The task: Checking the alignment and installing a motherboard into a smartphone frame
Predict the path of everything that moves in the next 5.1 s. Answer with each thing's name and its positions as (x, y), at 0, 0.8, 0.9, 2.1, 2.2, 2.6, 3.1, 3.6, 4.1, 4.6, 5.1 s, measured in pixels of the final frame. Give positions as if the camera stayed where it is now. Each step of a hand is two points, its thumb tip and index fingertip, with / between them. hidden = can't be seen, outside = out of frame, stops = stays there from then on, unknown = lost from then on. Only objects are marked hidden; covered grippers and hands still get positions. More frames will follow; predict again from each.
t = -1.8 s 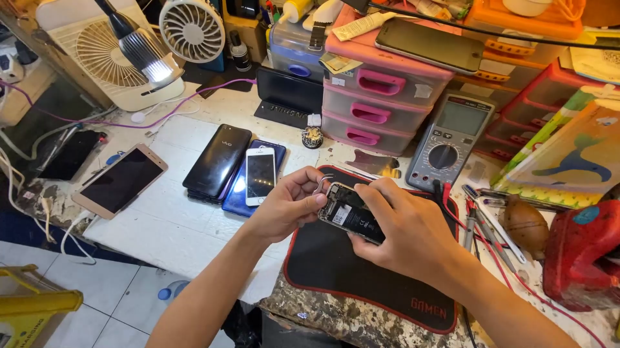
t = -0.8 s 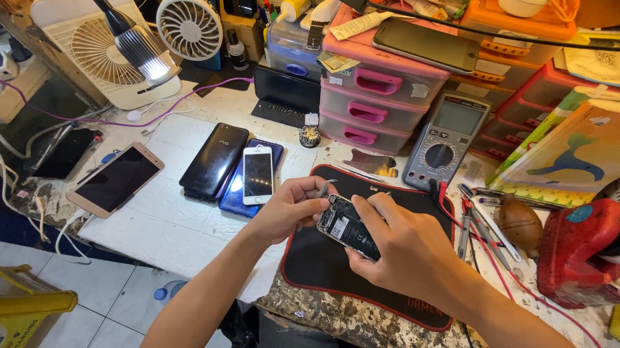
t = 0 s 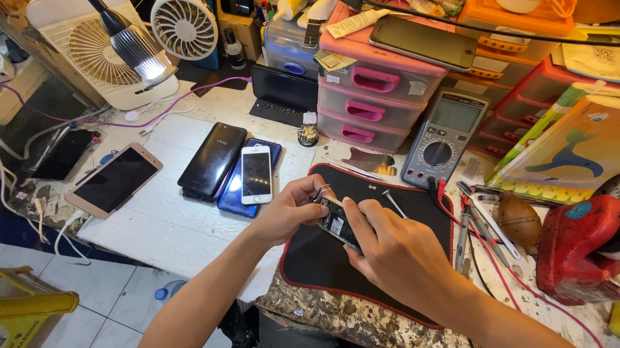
opened smartphone frame with battery and motherboard: (343, 225) (338, 221) (338, 221) (350, 222) (350, 222) (344, 218) (338, 215) (337, 215) (333, 214) (337, 214) (345, 216)
curved metal tweezers: (319, 193) (316, 189) (316, 189) (316, 188) (316, 187) (313, 189) (312, 188) (312, 189) (312, 189) (305, 187) (303, 185)
left hand: (328, 208)/(322, 204) (328, 208)/(323, 202) (328, 208)/(323, 202) (328, 200)/(335, 200) (329, 201)/(336, 198) (332, 203)/(330, 192) (327, 201)/(324, 198) (328, 203)/(331, 198) (328, 203)/(325, 199) (327, 195)/(330, 190) (330, 192)/(338, 183)
right hand: (355, 242)/(348, 200) (353, 237)/(346, 200) (353, 237)/(347, 200) (341, 246)/(356, 196) (342, 245)/(356, 195) (340, 237)/(349, 192) (339, 236)/(345, 192) (343, 236)/(341, 194) (341, 234)/(338, 197) (336, 232)/(342, 189) (350, 207)/(348, 183)

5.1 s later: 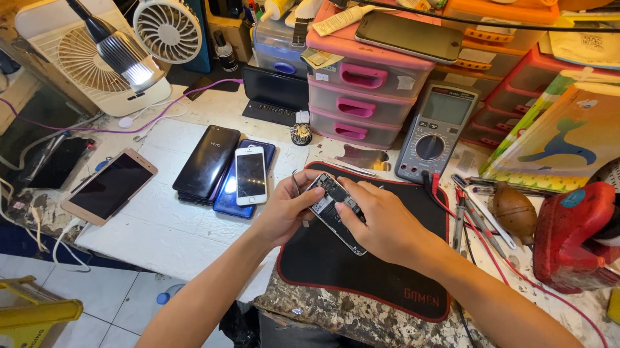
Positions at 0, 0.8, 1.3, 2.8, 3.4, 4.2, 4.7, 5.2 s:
opened smartphone frame with battery and motherboard: (338, 213) (335, 220) (335, 218) (350, 226) stops
left hand: (322, 190)/(330, 181) (320, 189)/(326, 194) (322, 188)/(328, 193) (299, 186)/(298, 174) (330, 193)/(329, 189) (344, 196)/(353, 194) stops
right hand: (341, 204)/(339, 180) (337, 215)/(338, 187) (336, 214)/(339, 187) (391, 210)/(391, 187) (398, 202)/(387, 179) (382, 218)/(368, 226) stops

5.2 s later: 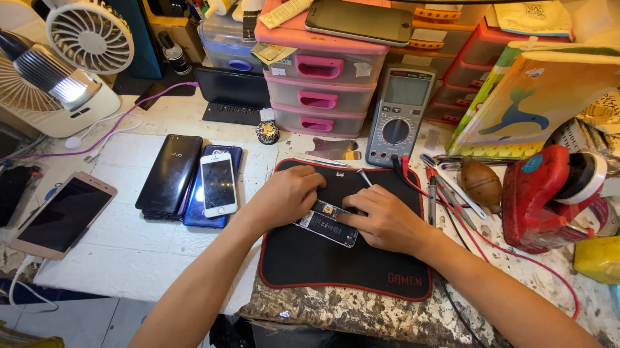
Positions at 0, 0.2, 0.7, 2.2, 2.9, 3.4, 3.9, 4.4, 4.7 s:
opened smartphone frame with battery and motherboard: (327, 223) (328, 224) (329, 223) (328, 223) (328, 216) (334, 184) (353, 197) (348, 201) (349, 202)
left hand: (313, 188)/(320, 187) (314, 189)/(321, 188) (314, 191)/(320, 190) (316, 192)/(321, 189) (318, 233)/(323, 205) (342, 202)/(337, 182) (341, 188)/(353, 173) (341, 192)/(348, 179) (342, 193)/(349, 179)
right hand: (353, 211)/(339, 219) (354, 213)/(340, 220) (348, 214)/(339, 219) (351, 213)/(339, 219) (381, 185)/(364, 178) (413, 172)/(380, 176) (360, 205)/(359, 209) (355, 209)/(355, 214) (356, 209)/(356, 218)

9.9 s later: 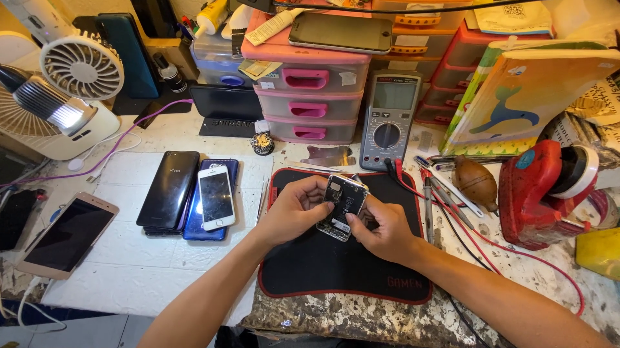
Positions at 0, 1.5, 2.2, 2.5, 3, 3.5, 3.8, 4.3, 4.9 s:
right hand: (347, 212)/(354, 223) (348, 213)/(355, 215) (344, 215)/(358, 225) (348, 211)/(360, 224) stops

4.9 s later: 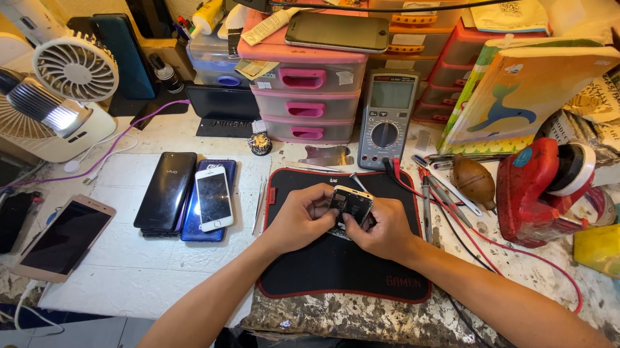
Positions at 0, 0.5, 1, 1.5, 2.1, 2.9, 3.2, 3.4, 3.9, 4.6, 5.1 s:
left hand: (338, 211)/(346, 203) (338, 214)/(343, 205) (338, 211)/(346, 201) (338, 208)/(345, 200) (338, 207)/(349, 192) (340, 209)/(349, 201) (343, 209)/(354, 204) (338, 207)/(349, 202) (339, 205)/(349, 183) (328, 202)/(338, 183) (267, 148)/(277, 148)
right hand: (345, 213)/(362, 224) (346, 214)/(360, 224) (344, 212)/(360, 222) (345, 212)/(361, 224) (358, 192)/(354, 192) (354, 208)/(356, 213) (354, 209)/(356, 214) (353, 208)/(356, 214) (364, 190)/(366, 180) (368, 206)/(331, 193) (356, 209)/(344, 196)

